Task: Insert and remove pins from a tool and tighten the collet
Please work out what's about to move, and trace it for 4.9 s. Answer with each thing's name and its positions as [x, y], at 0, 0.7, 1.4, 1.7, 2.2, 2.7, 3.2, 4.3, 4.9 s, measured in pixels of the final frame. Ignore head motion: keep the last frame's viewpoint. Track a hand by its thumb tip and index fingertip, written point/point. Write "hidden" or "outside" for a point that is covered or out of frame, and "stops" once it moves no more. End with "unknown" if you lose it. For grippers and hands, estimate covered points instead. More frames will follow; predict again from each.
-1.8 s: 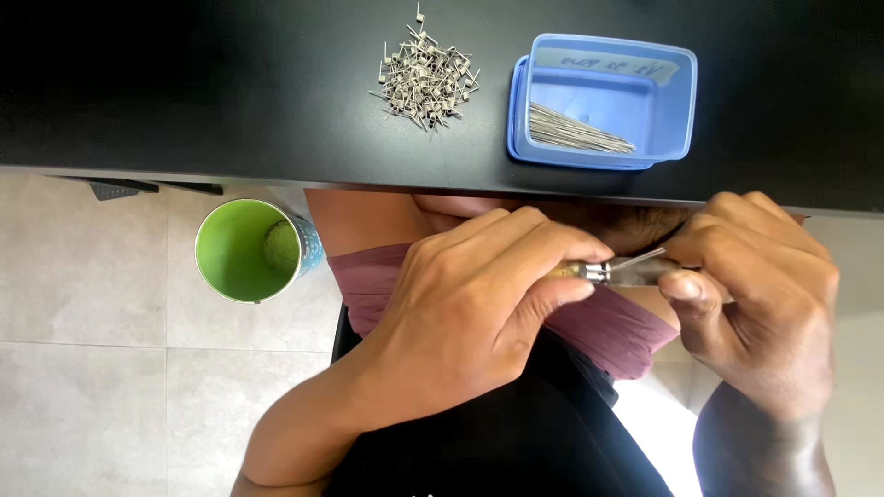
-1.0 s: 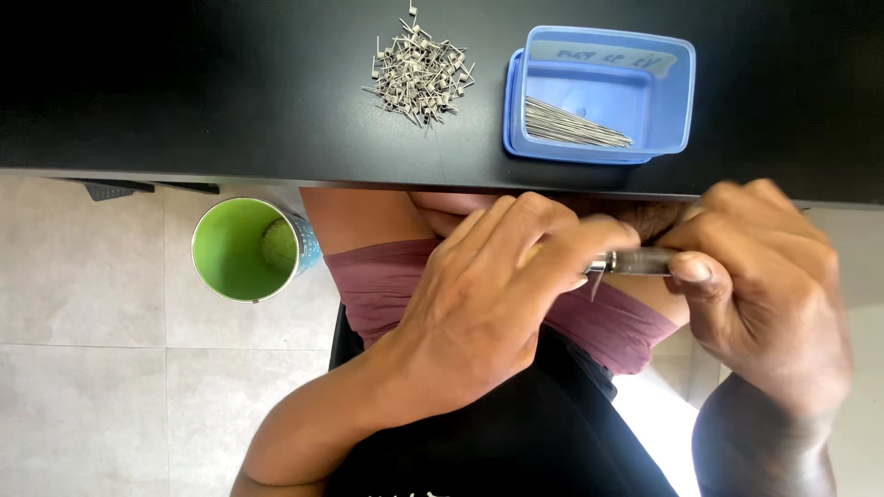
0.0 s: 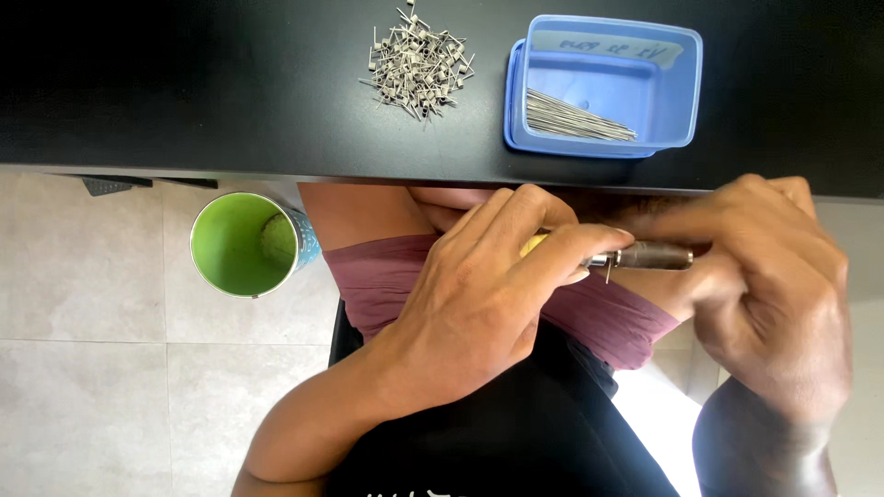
yellow-handled mandrel tool: [572, 254] [523, 228] [444, 217] [529, 281] [551, 343] [556, 348] [537, 286] [567, 280] [565, 262]
dark metal cylindrical winding sleeve: [653, 257] [651, 259] [688, 127] [704, 70] [730, 248] [711, 259] [758, 200] [648, 270] [641, 259]
thin steel wire pin: [609, 266] [569, 232] hidden hidden hidden hidden hidden hidden hidden
thin steel wire pin: hidden hidden hidden hidden [620, 328] [633, 309] [581, 214] [613, 314] [613, 288]
left hand: [544, 249]/[615, 236] [542, 208]/[495, 206] [451, 178]/[423, 184] [526, 268]/[531, 262] [569, 342]/[582, 338] [574, 370]/[594, 354] [551, 290]/[580, 284] [585, 287]/[598, 259] [549, 250]/[607, 241]
right hand: [680, 235]/[641, 240] [638, 290]/[666, 247] [607, 115]/[612, 119] [625, 123]/[646, 119] [641, 315]/[647, 318] [629, 320]/[643, 329] [688, 213]/[717, 205] [673, 280]/[668, 272] [632, 269]/[639, 244]

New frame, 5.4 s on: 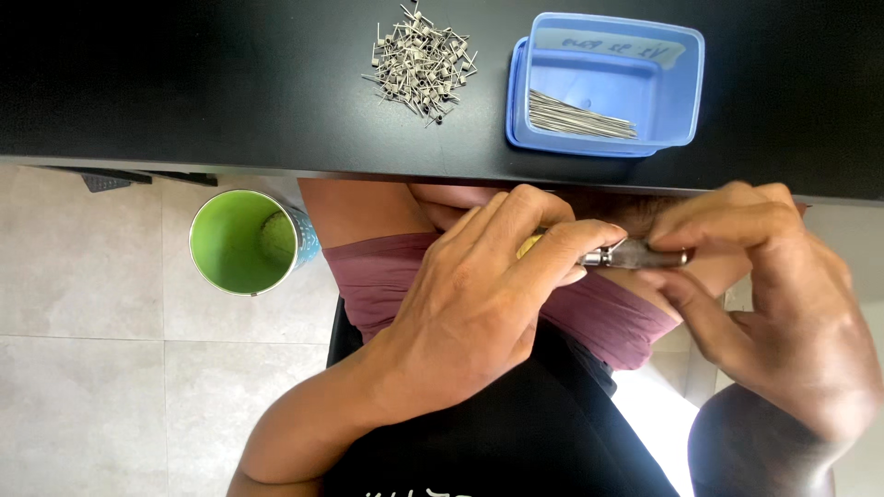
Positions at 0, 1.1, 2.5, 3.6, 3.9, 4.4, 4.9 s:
yellow-handled mandrel tool: [566, 254] [575, 262] [513, 271] [553, 344] [541, 303] [523, 268] [539, 263]
dark metal cylindrical winding sleeve: [649, 254] [651, 262] hidden [694, 231] [708, 157] [662, 263] [626, 262]
thin steel wire pin: [613, 250] [613, 269] hidden hidden hidden hidden hidden
thin steel wire pin: hidden hidden hidden [612, 326] [586, 228] [554, 201] [566, 290]
left hand: [568, 250]/[606, 232] [584, 259]/[599, 247] [524, 249]/[510, 252] [570, 365]/[586, 349] [555, 312]/[586, 304] [547, 285]/[564, 261] [561, 273]/[571, 240]
right hand: [642, 275]/[675, 241] [626, 289]/[640, 254] [627, 118]/[645, 111] [639, 310]/[619, 305] [652, 235]/[666, 116] [665, 289]/[716, 248] [630, 291]/[666, 246]

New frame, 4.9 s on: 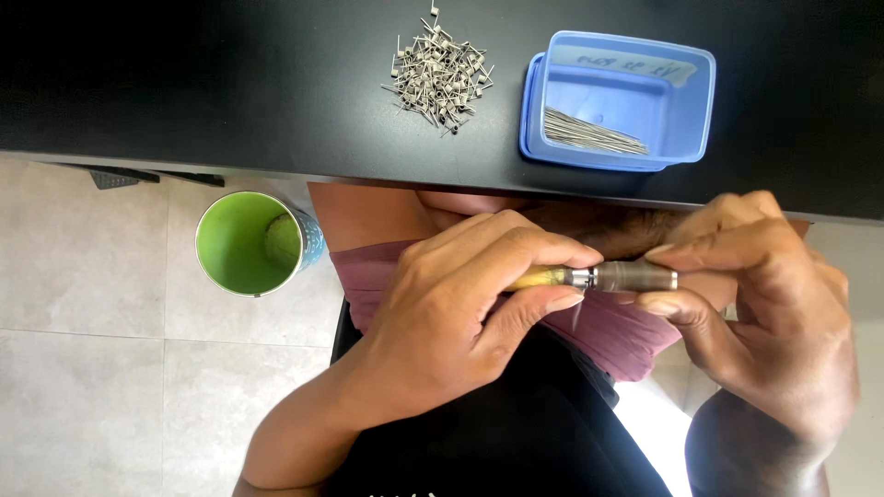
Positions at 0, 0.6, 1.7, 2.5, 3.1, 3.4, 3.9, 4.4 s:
yellow-handled mandrel tool: [555, 277] [578, 268] [577, 260] [576, 256] [372, 104] [446, 199] [553, 301] [557, 333]
dark metal cylindrical winding sleeve: [637, 277] [644, 270] [654, 261] [654, 265] [691, 189] [708, 154] [735, 97] hidden
thin steel wire pin: [579, 304] [596, 299] [617, 264] [621, 256] hidden hidden hidden hidden
left hand: [577, 288]/[587, 256] [563, 253]/[616, 244] [573, 256]/[613, 234] [594, 278]/[569, 246] [377, 47]/[324, 94] [448, 159]/[411, 170] [554, 300]/[570, 288] [578, 345]/[582, 331]
right hand: [640, 306]/[676, 263] [672, 280]/[664, 275] [659, 276]/[686, 248] [658, 273]/[651, 282] [647, 111]/[638, 108] [608, 141]/[634, 121] [647, 159]/[651, 151] [612, 321]/[639, 348]

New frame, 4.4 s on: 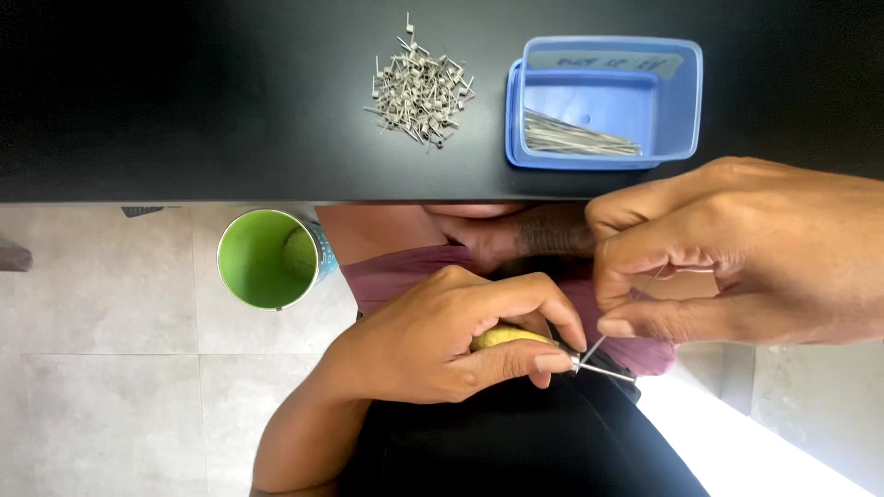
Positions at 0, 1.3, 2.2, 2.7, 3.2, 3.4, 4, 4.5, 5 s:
yellow-handled mandrel tool: [544, 351] [520, 289] [551, 285] [559, 276] [564, 275] [562, 275] [556, 268] [529, 254] [348, 159]
dark metal cylindrical winding sleeve: hidden [669, 288] [633, 279] [640, 271] [642, 268] [638, 272] [638, 265] [638, 261] hidden
thin steel wire pin: [602, 338] [544, 221] [590, 283] [603, 300] [607, 289] [594, 293] [596, 278] [590, 256] hidden
left hand: [563, 364]/[571, 345] [538, 299]/[557, 283] [560, 286]/[574, 273] [559, 273]/[592, 256] [567, 276]/[582, 261] [556, 275]/[603, 257] [559, 269]/[597, 247] [554, 260]/[502, 242] [354, 112]/[304, 151]
right hand: [605, 331]/[637, 356] [655, 320]/[653, 258] [624, 316]/[639, 267] [634, 295]/[668, 259] [651, 288]/[677, 252] [673, 275]/[675, 304] [610, 304]/[643, 232] [630, 287]/[627, 237] [635, 114]/[633, 109]

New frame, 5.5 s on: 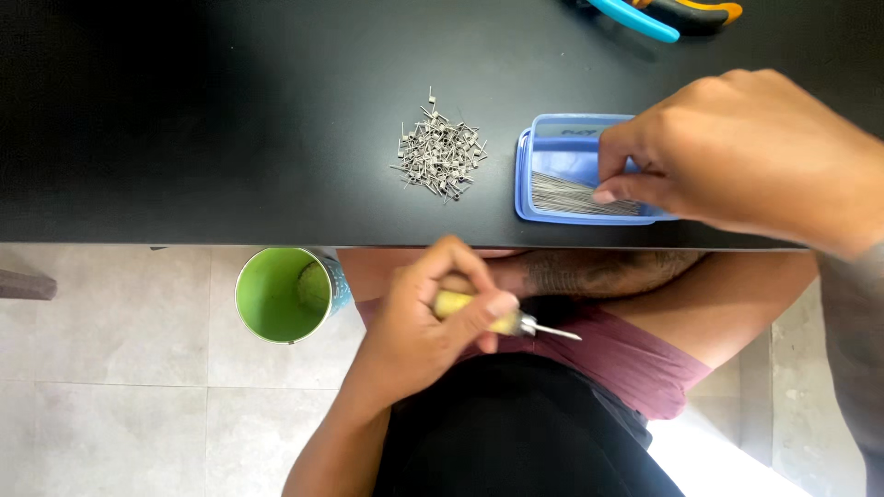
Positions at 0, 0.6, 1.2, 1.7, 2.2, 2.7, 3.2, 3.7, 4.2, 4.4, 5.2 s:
yellow-handled mandrel tool: [503, 319] [550, 358] [546, 393] [550, 407] [522, 338] [526, 337] [551, 336] [564, 324] stops
dark metal cylindrical winding sleeve: hidden hidden [703, 314] [688, 321] [708, 254] [640, 330] [627, 325] [636, 324] [630, 316] [638, 316] [637, 319]
thin steel wire pin: hidden hidden [619, 384] [605, 387] [553, 280] [546, 284] [594, 363] [596, 364] [597, 345] [597, 294] [600, 330]
left hand: [510, 298]/[484, 296] [552, 353]/[556, 344] [559, 396]/[578, 388] [566, 426]/[578, 408] [538, 349]/[561, 337] [539, 349]/[560, 326] [565, 342]/[574, 319] [547, 317]/[599, 310] [548, 314]/[597, 302] [562, 318]/[568, 310] [558, 318]/[600, 304]
right hand: [615, 190]/[625, 185] [621, 185]/[629, 175] [642, 368]/[641, 367] [625, 375]/[617, 370] [682, 262]/[697, 229] [640, 359]/[676, 320] [636, 345]/[645, 318] [657, 333]/[660, 343] [628, 331]/[630, 296] [644, 343]/[654, 307] [611, 361]/[636, 279]

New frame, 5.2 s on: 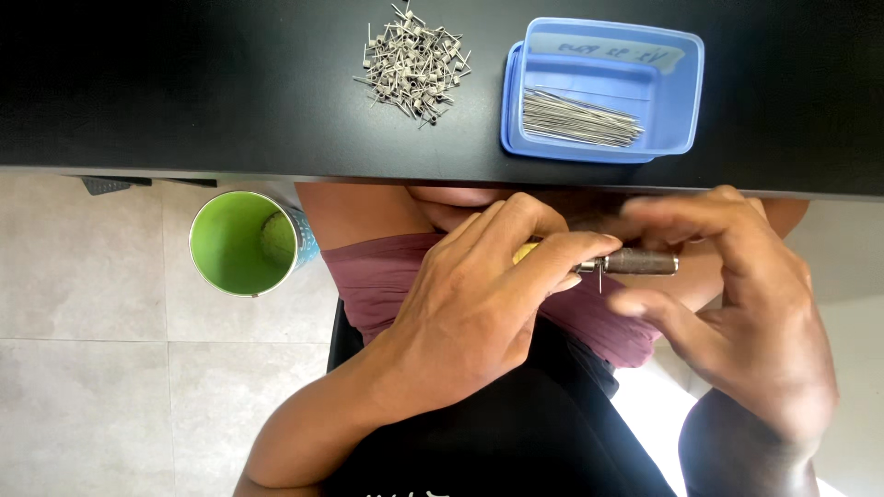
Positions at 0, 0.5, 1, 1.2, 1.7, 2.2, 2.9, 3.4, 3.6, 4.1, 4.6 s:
yellow-handled mandrel tool: [561, 260] [545, 246] [336, 102] [404, 181] [530, 299] [534, 338] [549, 361] [520, 278] [520, 273] [542, 288] [559, 270]
dark metal cylindrical winding sleeve: [641, 262] [633, 258] hidden hidden hidden [706, 246] [713, 243] [719, 241] [659, 275] [627, 283] [639, 266]
thin steel wire pin: hidden hidden hidden hidden hidden [613, 309] [621, 308] [555, 208] [554, 206] [572, 236] [600, 270]
left hand: [555, 259]/[608, 242] [570, 257]/[528, 219] [341, 51]/[288, 90] [404, 140]/[372, 153] [534, 296]/[543, 282] [546, 337]/[560, 331] [566, 389]/[599, 369] [544, 291]/[565, 280] [545, 287]/[564, 271] [560, 306]/[580, 268] [563, 268]/[581, 257]
right hand: [608, 309]/[642, 217] [621, 283]/[618, 250] [639, 90]/[629, 71] [605, 131]/[644, 93] [627, 123]/[653, 115] [620, 302]/[633, 311] [604, 322]/[625, 350] [693, 251]/[691, 239] [650, 311]/[664, 249] [647, 293]/[674, 272] [633, 275]/[670, 262]

